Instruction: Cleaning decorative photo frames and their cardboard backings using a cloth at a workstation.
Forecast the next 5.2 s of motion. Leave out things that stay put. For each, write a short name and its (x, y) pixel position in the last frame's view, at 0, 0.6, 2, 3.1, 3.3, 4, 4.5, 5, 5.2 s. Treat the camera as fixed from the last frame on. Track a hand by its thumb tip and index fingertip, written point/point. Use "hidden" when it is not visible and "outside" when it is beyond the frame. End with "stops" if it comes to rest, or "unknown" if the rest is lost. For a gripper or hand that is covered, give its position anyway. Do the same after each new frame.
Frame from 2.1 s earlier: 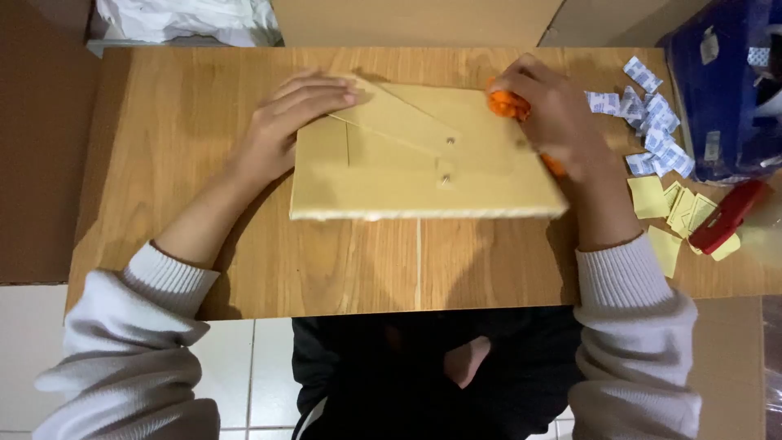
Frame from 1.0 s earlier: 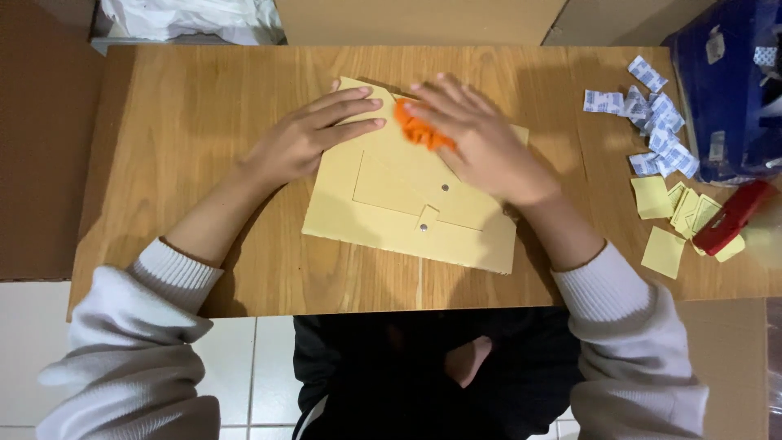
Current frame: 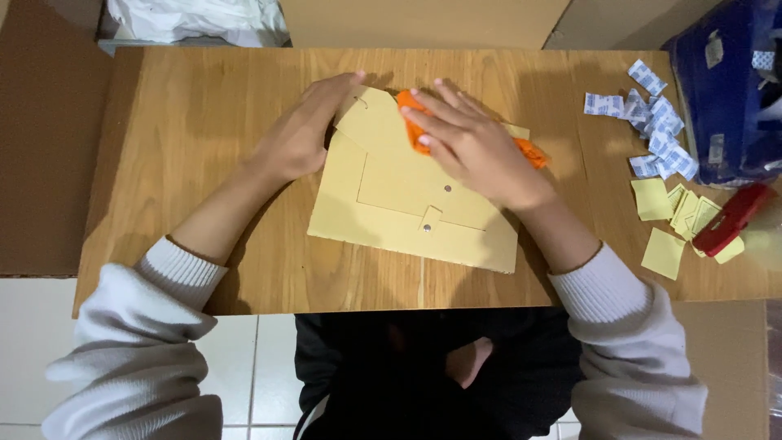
orange cloth: (422, 125) (427, 159) (475, 182) (417, 170) (382, 121) (422, 128) (382, 100) (480, 194) (429, 120)
left hand: (365, 144)/(361, 74) (363, 143)/(365, 85) (363, 143)/(368, 87) (365, 147)/(365, 81) (366, 149)/(350, 58) (369, 137)/(341, 56) (371, 138)/(349, 61) (359, 142)/(380, 100) (364, 139)/(364, 78)
right hand: (423, 141)/(403, 108) (444, 180)/(408, 165) (471, 191)/(458, 192) (404, 178)/(393, 170) (369, 123)/(356, 115) (404, 142)/(399, 141) (378, 96)/(363, 95) (481, 206)/(470, 213) (401, 123)/(397, 118)

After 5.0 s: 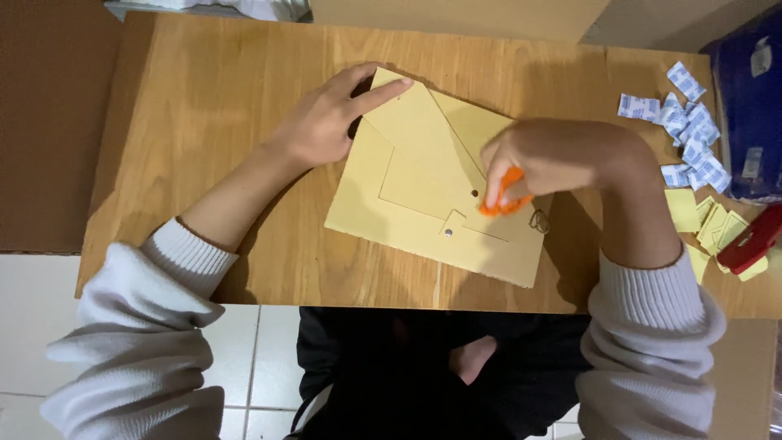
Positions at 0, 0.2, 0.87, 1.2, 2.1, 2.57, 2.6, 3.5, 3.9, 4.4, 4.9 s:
woven photo frame with yellow backing: (444, 186) (445, 185) (446, 183) (443, 181) (443, 177) (445, 177) (445, 176) (446, 178) (446, 183) (471, 175) (468, 146)
orange cloth: (506, 193) (463, 113) (524, 136) (513, 104) (544, 160) (517, 225) (515, 225) (474, 175) (540, 160) (616, 98) (590, 82)
left hand: (379, 130)/(406, 86) (385, 127)/(390, 62) (350, 114)/(416, 95) (374, 111)/(416, 95) (395, 138)/(416, 88) (398, 141)/(417, 86) (399, 141)/(417, 86) (397, 136)/(418, 90) (383, 120)/(415, 95) (387, 132)/(398, 103) (386, 123)/(388, 88)
right hand: (507, 206)/(493, 213) (432, 114)/(427, 108) (515, 147)/(505, 152) (509, 108)/(505, 99) (538, 173)/(520, 174) (516, 245)/(496, 243) (512, 248)/(494, 247) (399, 215)/(374, 213) (556, 145)/(545, 154) (653, 43)/(653, 35) (613, 55)/(619, 21)

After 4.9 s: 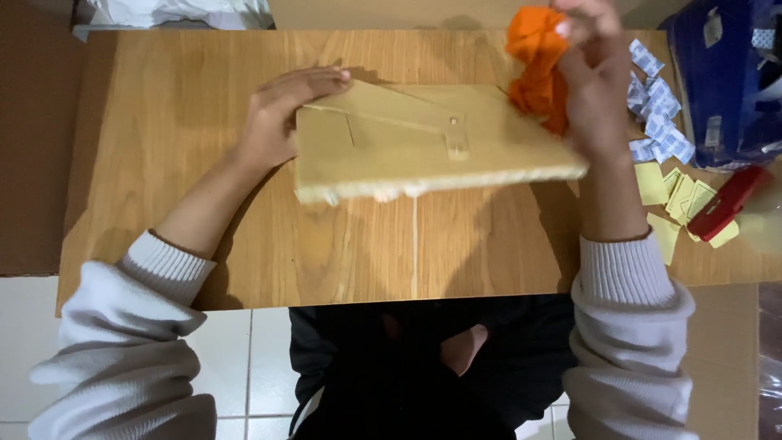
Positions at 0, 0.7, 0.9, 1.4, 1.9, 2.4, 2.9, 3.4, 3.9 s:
woven photo frame with yellow backing: (430, 138) (374, 110) (372, 108) (394, 121) (396, 125) stops
orange cloth: (539, 67) (455, 105) (454, 137) (408, 91) (298, 146) (344, 129) (317, 115) (334, 223) (401, 82)
left hand: (349, 122)/(345, 88) (300, 73)/(300, 44) (260, 65)/(300, 38) (327, 90)/(302, 19) (308, 87)/(314, 27) (338, 107)/(290, 8) (342, 109)/(279, 6) (330, 97)/(319, 27) (302, 102)/(352, 67)
right hand: (558, 39)/(558, 6) (460, 141)/(431, 106) (495, 154)/(423, 150) (434, 67)/(416, 34) (338, 181)/(288, 165) (378, 85)/(361, 61) (309, 115)/(293, 86) (347, 236)/(329, 233) (404, 100)/(383, 66)

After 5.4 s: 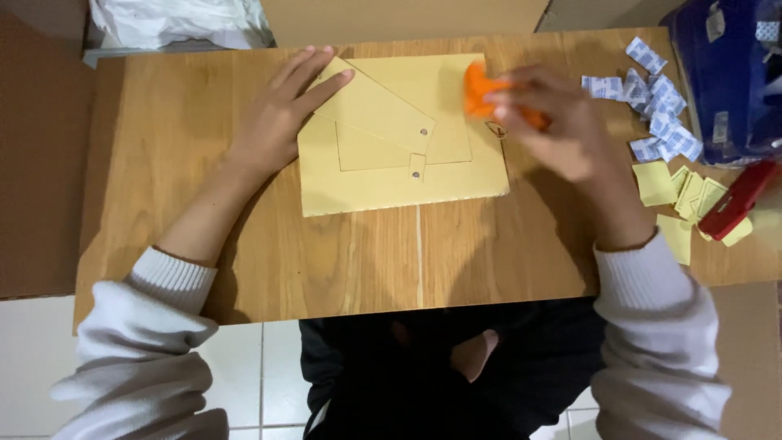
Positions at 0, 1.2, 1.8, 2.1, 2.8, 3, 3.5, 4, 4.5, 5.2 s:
woven photo frame with yellow backing: (400, 132) (405, 129) (349, 19) (349, 15) (351, 19) (317, 16) (296, 10) (325, 14) (318, 17) (342, 15)
orange cloth: (494, 98) (559, 106) (534, 111) (519, 107) (502, 100) (488, 96) (354, 102) outside (552, 32) (525, 32)
left hand: (327, 117)/(348, 74) (330, 111)/(326, 55) (302, 69)/(277, 35) (301, 67)/(280, 32) (289, 63)/(277, 30) (246, 47)/(226, 10) (237, 48)/(202, 9) (260, 57)/(243, 24) (249, 51)/(231, 18) (262, 19)/outside
right hand: (500, 112)/(487, 99) (546, 83)/(543, 74) (518, 94)/(517, 94) (508, 101)/(500, 99) (486, 113)/(487, 99) (477, 111)/(476, 87) (380, 133)/(345, 126) (629, 23)/outside (579, 76)/(546, 41) (548, 43)/(526, 14)

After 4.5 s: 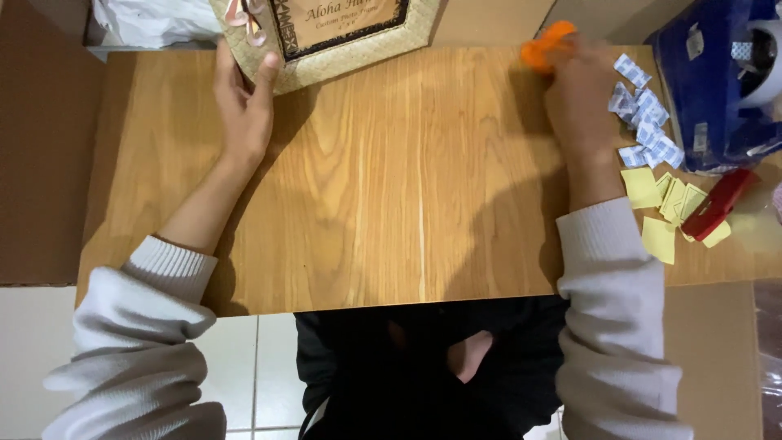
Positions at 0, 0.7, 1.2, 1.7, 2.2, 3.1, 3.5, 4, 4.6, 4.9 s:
woven photo frame with yellow backing: (336, 22) (355, 22) (365, 14) (371, 22) (355, 16) (361, 7) (371, 9) (379, 19) (391, 15) (462, 1)
orange cloth: (549, 46) (527, 45) (514, 52) (504, 61) (498, 63) (498, 61) (498, 60) (498, 61) (494, 77) (554, 61)
left hand: (270, 51)/(252, 20) (280, 22)/outside (295, 3)/outside (308, 19)/outside (292, 19)/outside (328, 48)/outside (341, 46)/outside (345, 52)/outside (362, 59)/(280, 1) (427, 56)/outside
right hand: (573, 88)/(543, 54) (547, 56)/(528, 28) (541, 68)/(517, 38) (529, 75)/(506, 48) (523, 83)/(497, 54) (503, 79)/(489, 62) (501, 84)/(487, 65) (487, 89)/(485, 64) (476, 74)/(485, 51) (540, 39)/(551, 30)

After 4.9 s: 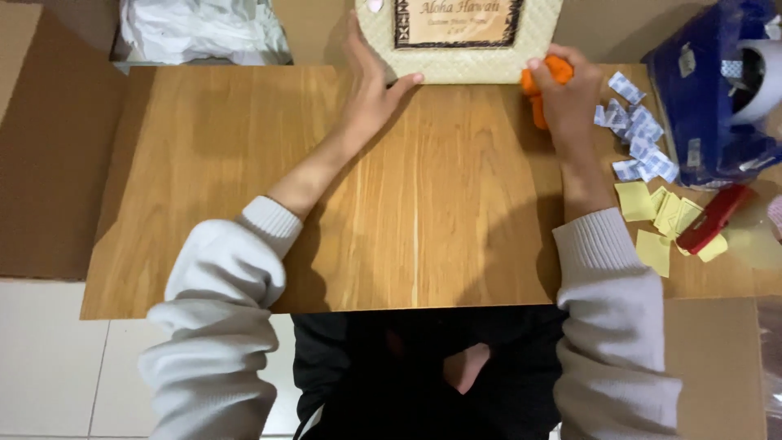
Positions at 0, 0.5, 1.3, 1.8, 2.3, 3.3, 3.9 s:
woven photo frame with yellow backing: (457, 24) (466, 33) (466, 30) (466, 27) (468, 27) (464, 8) (456, 8)
orange cloth: (545, 81) (543, 82) (568, 80) (503, 155) stops
left hand: (425, 75)/(353, 16) (427, 66)/(365, 8) (414, 62)/(362, 8) (405, 44)/(356, 7) stops
right hand: (532, 60)/(543, 52) (534, 66)/(542, 62) (579, 39)/(583, 36) (545, 85)/(501, 106) (515, 82)/(505, 75) (654, 422)/(563, 390) outside

